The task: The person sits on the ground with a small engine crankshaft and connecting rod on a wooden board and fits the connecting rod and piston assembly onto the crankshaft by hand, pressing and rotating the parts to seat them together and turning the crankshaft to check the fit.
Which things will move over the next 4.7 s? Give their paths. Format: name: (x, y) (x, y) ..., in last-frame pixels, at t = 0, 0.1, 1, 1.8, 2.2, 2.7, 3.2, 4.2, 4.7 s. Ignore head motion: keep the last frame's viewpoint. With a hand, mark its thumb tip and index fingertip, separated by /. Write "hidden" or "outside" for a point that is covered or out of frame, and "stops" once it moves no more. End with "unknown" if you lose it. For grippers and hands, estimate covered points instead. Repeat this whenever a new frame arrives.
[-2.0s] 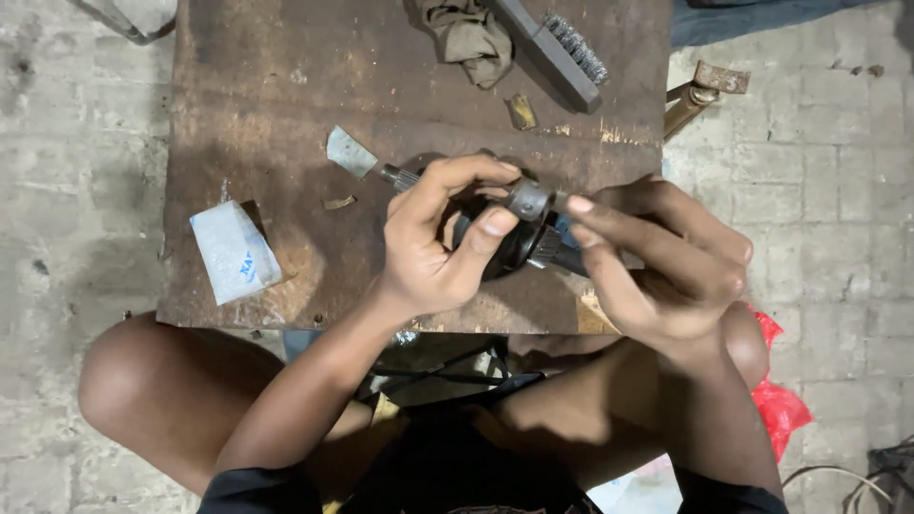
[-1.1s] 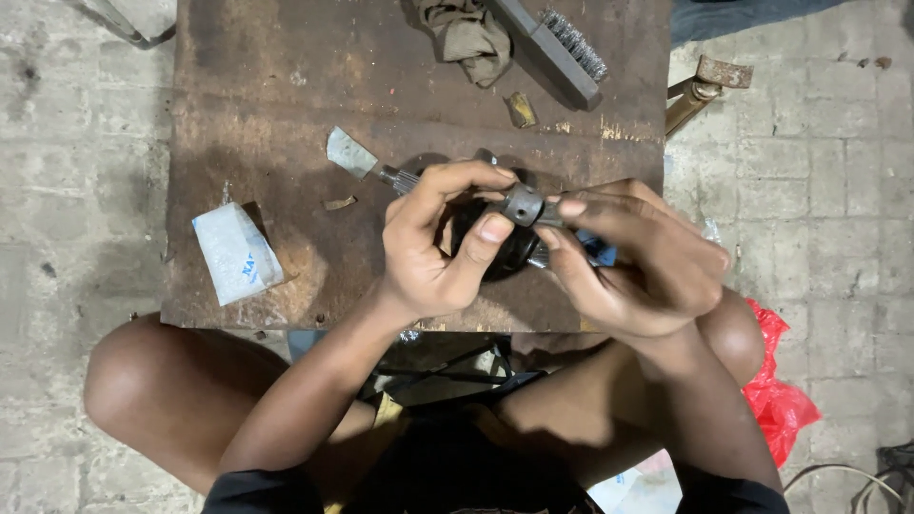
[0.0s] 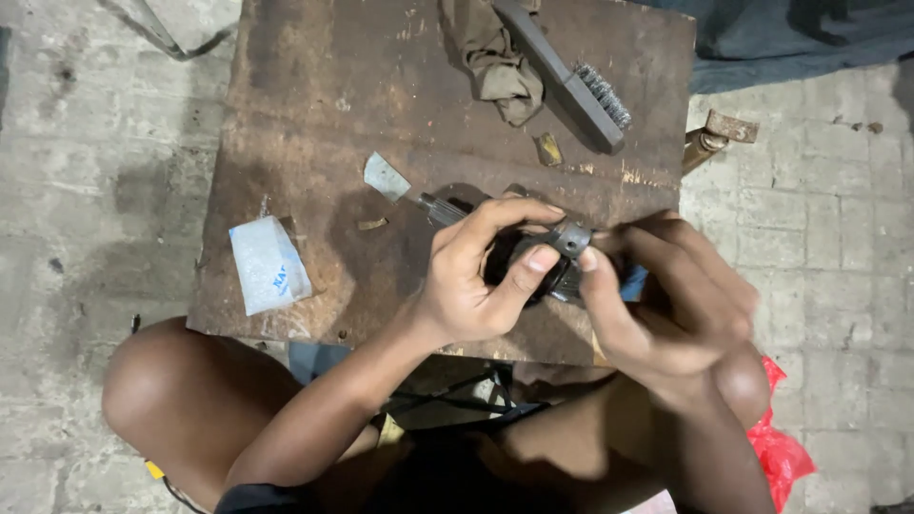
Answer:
steel crankshaft with connecting rod: (526, 257) (522, 258) (511, 223) (528, 232) (532, 236) stops
rolled grey sandpaper piece: (597, 237) hidden hidden hidden hidden hidden hidden (591, 190) (589, 188)
left hand: (547, 254)/(550, 214) (546, 250)/(548, 205) (230, 178)/(235, 177) (568, 247)/(558, 136) (557, 222)/(561, 167) (555, 227)/(563, 171) (554, 225)/(558, 172) (542, 210)/(540, 210) (546, 213)/(549, 207)
right hand: (593, 256)/(612, 244) (591, 247)/(614, 234) (594, 141)/(615, 138) (586, 185)/(601, 181) (586, 201)/(608, 197) (593, 212)/(617, 214) (596, 211)/(615, 216) (590, 202)/(612, 201) (584, 207)/(601, 194)

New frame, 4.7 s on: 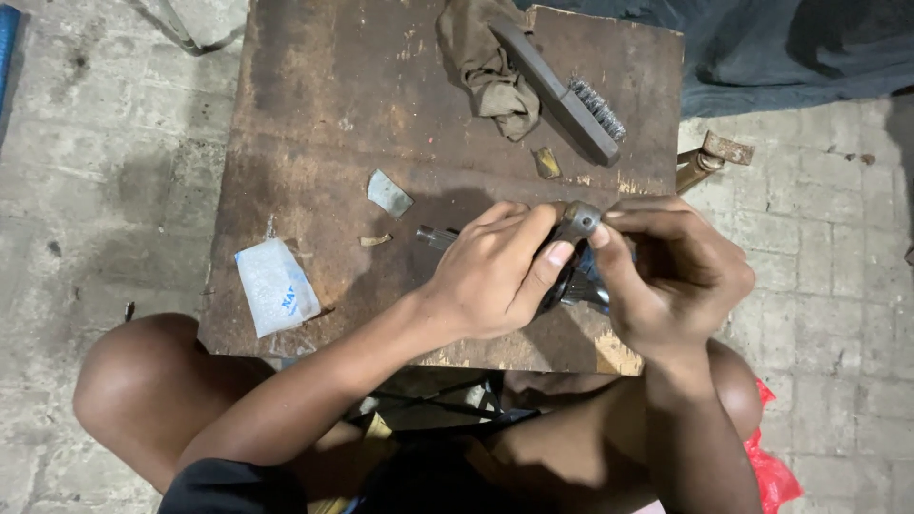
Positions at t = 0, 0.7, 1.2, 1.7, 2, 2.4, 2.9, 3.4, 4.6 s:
steel crankshaft with connecting rod: (546, 268) (544, 271) (540, 268) (544, 269) (550, 264) (559, 255) (546, 262) (539, 266) (504, 286)
rolled grey sandpaper piece: (604, 217) (601, 214) (622, 222) (645, 230) (627, 230) hidden hidden hidden (496, 211)
folded yellowish sandpaper piece: (547, 163) (547, 163) (547, 163) (547, 163) (547, 163) (547, 163) (547, 163) (547, 163) (584, 150)
left hand: (562, 242)/(564, 234) (554, 242)/(555, 234) (551, 245)/(547, 243) (549, 265)/(564, 243) (547, 272)/(557, 259) (549, 270)/(563, 252) (551, 279)/(563, 258) (533, 313)/(545, 300) (505, 380)/(497, 370)
right hand: (599, 235)/(616, 223) (604, 230)/(619, 224) (641, 222)/(664, 231) (661, 246)/(674, 240) (651, 252)/(669, 237) (627, 242)/(623, 225) (610, 225)/(614, 194) (615, 199)/(617, 181) (599, 172)/(606, 155)

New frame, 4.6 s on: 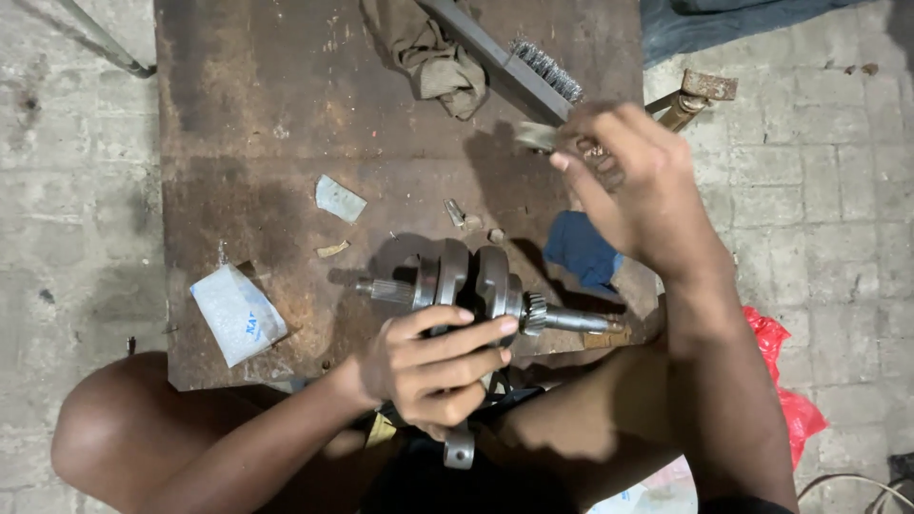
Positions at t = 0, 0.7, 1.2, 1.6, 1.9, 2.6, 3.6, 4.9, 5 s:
steel crankshaft with connecting rod: (471, 297) (472, 309) (470, 300) (496, 269) stops
folded yellowish sandpaper piece: (537, 137) (510, 144) stops
small brown sandpaper scrap: (496, 236) (488, 230) (528, 222) (550, 240) (527, 261) hidden hidden hidden hidden
left hand: (482, 401)/(476, 388) (475, 449)/(480, 408) (465, 437)/(480, 387) (501, 278)/(511, 256) (498, 286)/(499, 266) (514, 300)/(513, 267) (516, 293)/(517, 269) (501, 304)/(513, 263) (502, 288)/(514, 260)
right hand: (562, 155)/(566, 136) (509, 238)/(495, 230) (534, 229)/(536, 224) (566, 253)/(582, 238) (541, 282)/(556, 262) (522, 319)/(507, 291) (550, 297)/(552, 280) (521, 295)/(524, 285) (527, 287)/(531, 274)

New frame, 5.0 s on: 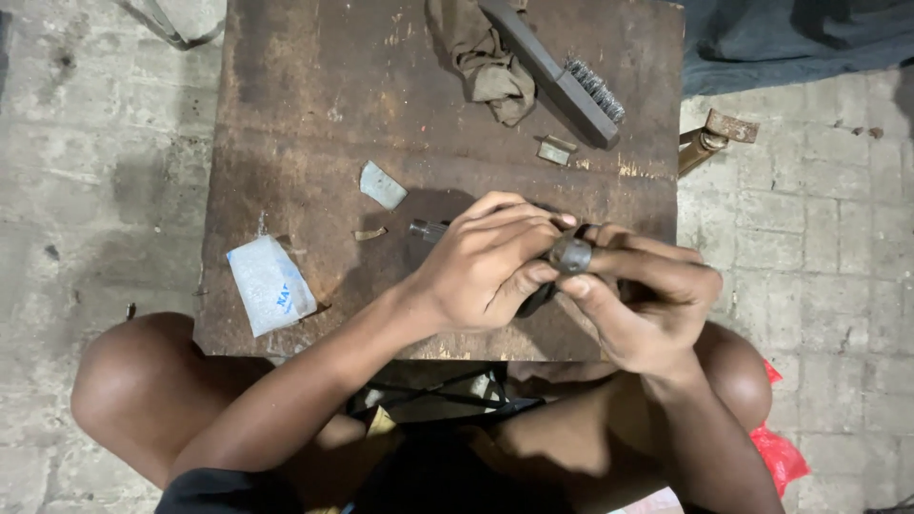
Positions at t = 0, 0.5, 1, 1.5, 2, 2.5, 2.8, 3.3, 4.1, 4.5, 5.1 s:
steel crankshaft with connecting rod: (537, 263) (540, 262) (543, 263) (543, 260) (545, 262) (543, 254) (540, 252) (531, 235) (533, 224) (540, 247) (536, 258)
small brown sandpaper scrap: hidden hidden hidden hidden (585, 261) (577, 270) (573, 274) (566, 281) (569, 272) (595, 239) (581, 241)
left hand: (552, 273)/(555, 254) (565, 270)/(562, 248) (573, 279)/(564, 255) (570, 275)/(569, 248) (565, 253)/(564, 242) (567, 234)/(567, 224) (571, 231)/(570, 223) (570, 183)/(566, 192) (562, 195)/(547, 195) (562, 228)/(549, 230) (551, 246)/(546, 244)
right hand: (565, 281)/(569, 270) (566, 285)/(581, 265) (558, 292)/(571, 266) (574, 283)/(579, 262) (591, 280)/(600, 258) (533, 293)/(529, 290) (554, 305)/(547, 293) (540, 321)/(550, 328) (583, 304)/(582, 282) (580, 271)/(627, 237) (578, 262)/(590, 245)

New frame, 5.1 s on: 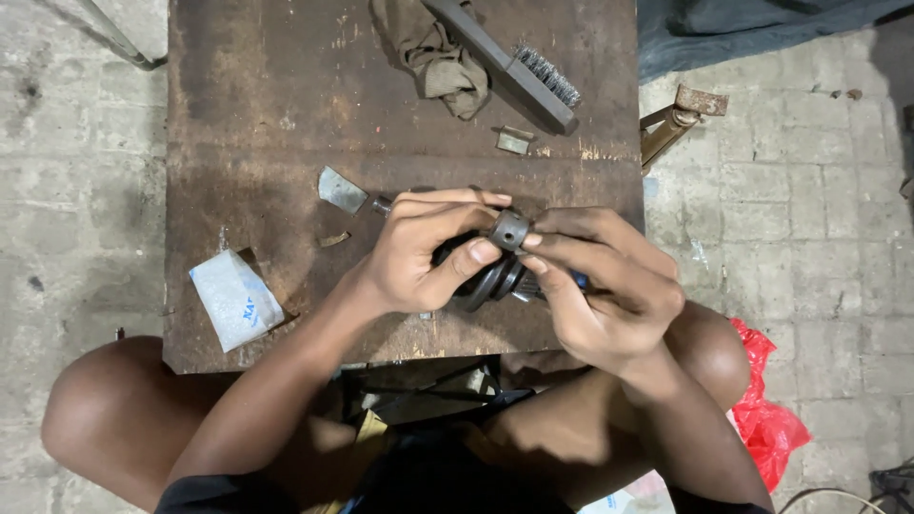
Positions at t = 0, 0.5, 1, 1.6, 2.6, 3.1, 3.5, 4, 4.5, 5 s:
steel crankshaft with connecting rod: (484, 261) (482, 261) (480, 261) (484, 265) (481, 278) (467, 273) (471, 276) (467, 281) stops
small brown sandpaper scrap: (528, 240) (536, 230) (534, 226) (542, 231) (533, 235) (528, 237) (551, 225) (543, 245) (549, 241) (551, 241)
left hand: (495, 248)/(495, 245) (496, 247)/(503, 239) (496, 245)/(499, 247) (501, 252)/(507, 245) (506, 264)/(505, 260) (504, 245)/(502, 235) (519, 260)/(520, 251) (515, 275)/(520, 260) stops
right hand: (529, 261)/(536, 243) (539, 243)/(559, 229) (528, 252)/(543, 228) (528, 265)/(556, 261) (533, 267)/(530, 242) (525, 277)/(550, 233) (547, 276)/(585, 227) (532, 287)/(557, 241) (535, 281)/(561, 232) (539, 282)/(574, 233)

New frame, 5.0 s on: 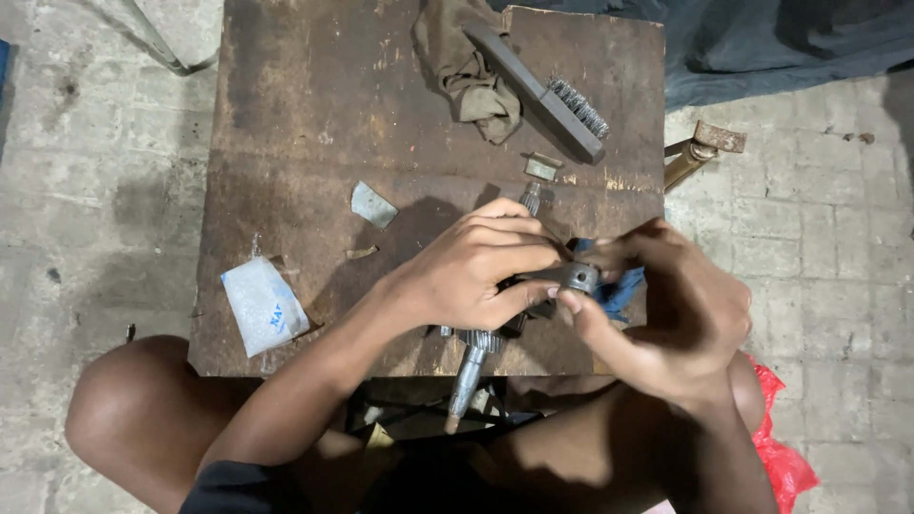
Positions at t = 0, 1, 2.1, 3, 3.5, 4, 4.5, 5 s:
right hand: (570, 298)/(609, 252) (576, 302)/(611, 267) (571, 296)/(633, 248) (569, 309)/(633, 258) (569, 312)/(629, 269) (568, 309)/(624, 265) (573, 299)/(638, 256) (574, 299)/(646, 246)

